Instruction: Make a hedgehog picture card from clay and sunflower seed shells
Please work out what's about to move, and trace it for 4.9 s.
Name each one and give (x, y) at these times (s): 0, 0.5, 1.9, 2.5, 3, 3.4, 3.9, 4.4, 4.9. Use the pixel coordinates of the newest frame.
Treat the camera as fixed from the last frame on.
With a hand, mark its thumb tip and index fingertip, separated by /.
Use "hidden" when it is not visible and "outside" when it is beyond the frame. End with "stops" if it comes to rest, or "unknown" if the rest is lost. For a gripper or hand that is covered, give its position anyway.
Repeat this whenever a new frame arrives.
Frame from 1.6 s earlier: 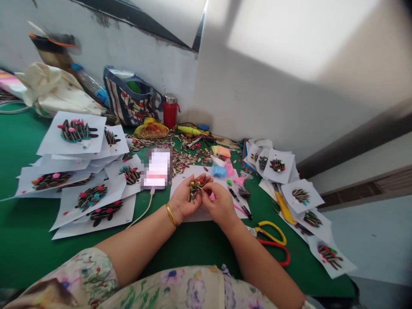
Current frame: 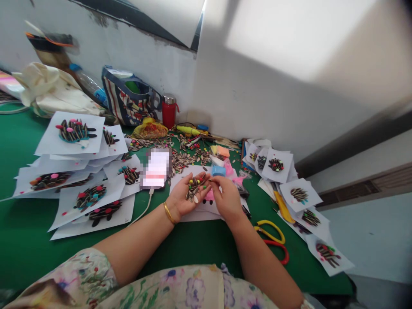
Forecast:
handful of sunflower seed shells: (194, 189) (188, 182) (195, 190) (192, 186) (190, 184) (190, 185) (191, 186) (190, 185) (192, 189)
sunflower seed shell: (209, 181) (209, 190) hidden hidden hidden hidden hidden hidden hidden
sunflower seed shell: hidden hidden (208, 181) (212, 185) (210, 192) (208, 192) (208, 192) (208, 193) hidden
left hand: (194, 174)/(203, 172) (187, 170)/(193, 167) (197, 176)/(208, 174) (192, 172)/(202, 170) (188, 170)/(198, 168) (188, 171)/(198, 169) (190, 171)/(199, 169) (190, 172)/(199, 169) (193, 174)/(204, 172)
right hand: (213, 183)/(209, 181) (215, 192)/(210, 191) (210, 185)/(208, 181) (216, 185)/(213, 185) (215, 194)/(211, 194) (212, 193)/(209, 194) (210, 193)/(208, 195) (211, 192)/(208, 193) (200, 194)/(195, 190)

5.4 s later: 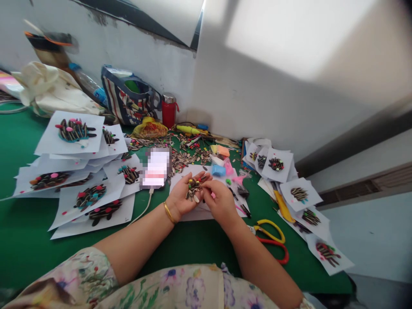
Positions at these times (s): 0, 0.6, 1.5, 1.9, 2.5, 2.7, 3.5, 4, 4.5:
handful of sunflower seed shells: (194, 190) (189, 182) (188, 181) (188, 182) (189, 184) (190, 186) (189, 182) stops
sunflower seed shell: (200, 186) (209, 187) (208, 192) (208, 192) hidden hidden hidden hidden hidden
left hand: (194, 174)/(204, 171) (188, 172)/(194, 170) (187, 171)/(192, 169) (186, 171)/(192, 169) (188, 172)/(194, 170) (191, 174)/(199, 173) (187, 171)/(193, 169) stops
right hand: (205, 190)/(200, 188) (211, 189)/(210, 190) (212, 195)/(209, 195) (211, 195)/(208, 195) (206, 194)/(203, 192) (192, 198)/(188, 193) (215, 194)/(209, 192) (212, 197)/(208, 198) (210, 197)/(208, 197)

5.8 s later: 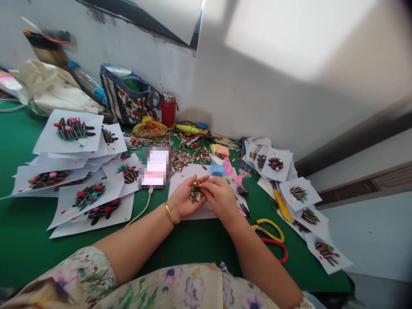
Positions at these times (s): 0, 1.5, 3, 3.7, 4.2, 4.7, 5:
handful of sunflower seed shells: (196, 191) (190, 182) (194, 187) (195, 189) (193, 190) stops
sunflower seed shell: (200, 186) (214, 186) hidden hidden hidden hidden hidden
left hand: (198, 176)/(208, 176) (189, 171)/(197, 169) (194, 172)/(205, 170) (196, 173)/(208, 173) stops
right hand: (204, 187)/(199, 186) (217, 187)/(213, 186) (208, 187)/(203, 184) (208, 185)/(203, 184) (199, 188)/(196, 188) (201, 187)/(196, 180) (200, 187)/(194, 183)

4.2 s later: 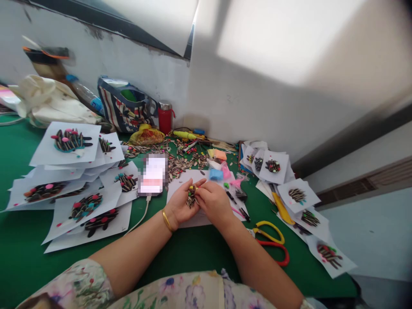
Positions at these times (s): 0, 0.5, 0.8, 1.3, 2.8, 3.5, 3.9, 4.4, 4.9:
sunflower seed shell: hidden hidden hidden hidden (202, 174) (217, 184) (213, 193) stops
left hand: (194, 180)/(206, 179) (195, 180)/(205, 179) (195, 180)/(205, 178) (195, 180)/(205, 179) (194, 180)/(200, 182) (189, 178)/(199, 176) stops
right hand: (197, 194)/(194, 195) (199, 193)/(194, 186) (198, 193)/(192, 189) (202, 192)/(200, 190) (201, 190)/(197, 184) (219, 187)/(218, 188) (217, 194)/(214, 195) (215, 195)/(211, 195) (214, 194)/(210, 196)

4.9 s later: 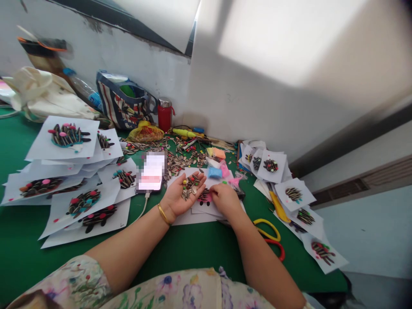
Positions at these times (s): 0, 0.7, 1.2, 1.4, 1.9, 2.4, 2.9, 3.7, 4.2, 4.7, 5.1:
sunflower seed shell: hidden hidden (195, 192) (194, 192) (212, 180) (211, 192) stops
right hand: (212, 192)/(209, 194) (190, 201)/(189, 196) (198, 193)/(193, 193) (198, 194)/(192, 191) (216, 185)/(211, 182) (216, 193)/(210, 191) (216, 194)/(211, 194) (216, 195)/(212, 195) (215, 194)/(211, 194) stops

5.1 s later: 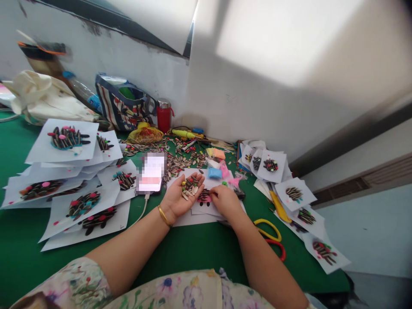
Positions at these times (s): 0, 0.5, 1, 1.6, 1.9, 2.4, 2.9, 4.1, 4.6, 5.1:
handful of sunflower seed shells: (190, 187) (190, 188) (191, 193) (191, 193) (192, 188) (189, 186) (189, 187) (194, 194) (196, 202) (197, 197)
sunflower seed shell: hidden hidden hidden hidden (209, 180) (211, 194) (209, 195) hidden hidden hidden
left hand: (186, 176)/(195, 173) (187, 177)/(196, 174) (193, 178)/(201, 177) (193, 179)/(199, 179) (188, 177)/(197, 175) (184, 176)/(192, 172) (184, 176)/(193, 173) (193, 179)/(204, 177) (199, 183)/(203, 184) (199, 184)/(203, 183)
right hand: (212, 194)/(209, 196) (212, 190)/(210, 190) (196, 190)/(195, 191) (196, 190)/(194, 191) (211, 182)/(207, 181) (216, 197)/(211, 196) (213, 196)/(209, 196) (203, 192)/(199, 190) (200, 193)/(196, 191) (215, 190)/(213, 190)

